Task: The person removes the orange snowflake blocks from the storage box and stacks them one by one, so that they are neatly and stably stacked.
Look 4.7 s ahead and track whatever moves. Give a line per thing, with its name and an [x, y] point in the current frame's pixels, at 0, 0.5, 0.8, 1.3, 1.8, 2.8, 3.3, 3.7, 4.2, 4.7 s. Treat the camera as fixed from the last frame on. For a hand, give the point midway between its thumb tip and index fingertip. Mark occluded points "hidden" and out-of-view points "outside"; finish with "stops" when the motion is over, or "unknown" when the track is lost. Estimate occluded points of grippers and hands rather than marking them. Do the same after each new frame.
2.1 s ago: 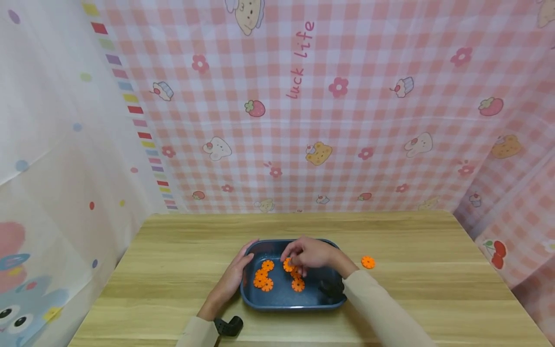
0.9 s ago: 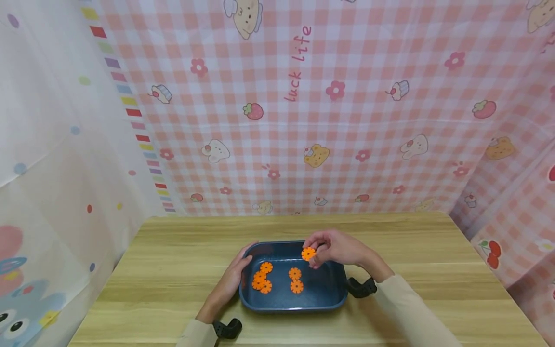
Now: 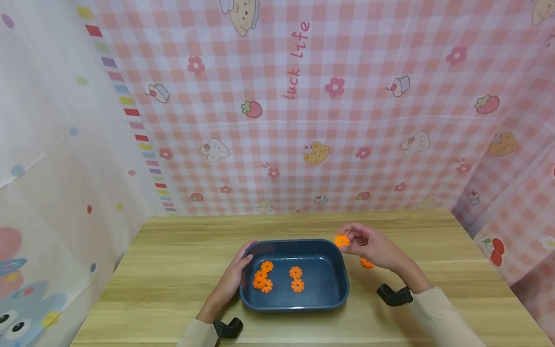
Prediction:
orange snowflake block: [342, 241] [361, 245] [365, 248] [369, 255] [368, 258] stops
right hand: [336, 241] [353, 244] [358, 247] [363, 252] [361, 255] [360, 257] [360, 257] [360, 257] [360, 256] [357, 247]

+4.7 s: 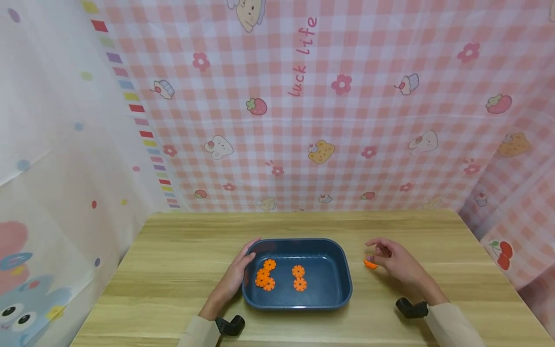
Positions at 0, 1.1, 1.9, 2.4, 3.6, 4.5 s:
orange snowflake block: [298, 272] [298, 272] [298, 272] [299, 274] [302, 269] [322, 250]
right hand: [361, 247] [294, 260] [296, 266] [298, 267] [299, 261] [317, 244]

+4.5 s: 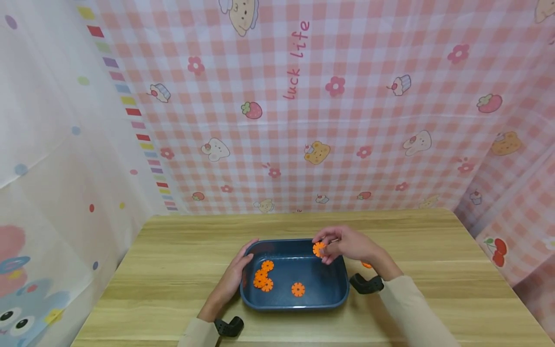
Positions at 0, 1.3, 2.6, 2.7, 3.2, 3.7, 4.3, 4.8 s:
orange snowflake block: [319, 250] [367, 246] [370, 257] stops
right hand: [314, 244] [359, 244] [363, 254] stops

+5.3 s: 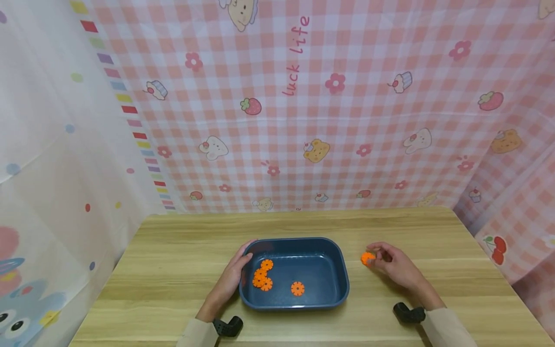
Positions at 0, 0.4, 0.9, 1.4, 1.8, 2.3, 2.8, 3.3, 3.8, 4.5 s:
right hand: [362, 250] [354, 240] [328, 236] [301, 255] [295, 269] [296, 277] [295, 281] [296, 284] [298, 281] [295, 276]

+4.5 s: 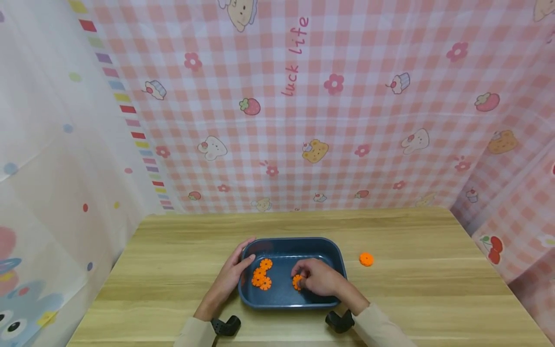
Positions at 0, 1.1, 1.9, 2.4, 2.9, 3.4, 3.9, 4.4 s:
orange snowflake block: [298, 281] [302, 263] [319, 256] [343, 248] [362, 247] [365, 249] [368, 254] [367, 255]
right hand: [294, 276] [297, 259] [315, 254] [336, 247] [354, 245] [358, 246] [361, 252] [360, 252]

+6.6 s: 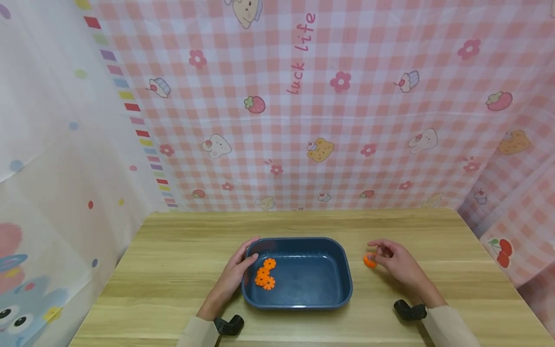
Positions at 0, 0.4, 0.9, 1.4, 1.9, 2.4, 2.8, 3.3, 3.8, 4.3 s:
orange snowflake block: [270, 264] [270, 264] [270, 264] [270, 264] [270, 264] [270, 268] [270, 271] [270, 274] [271, 271] [282, 259]
right hand: [362, 247] [339, 232] [299, 237] [276, 254] [269, 261] [270, 264] [270, 265] [272, 266] [274, 263] [278, 252]

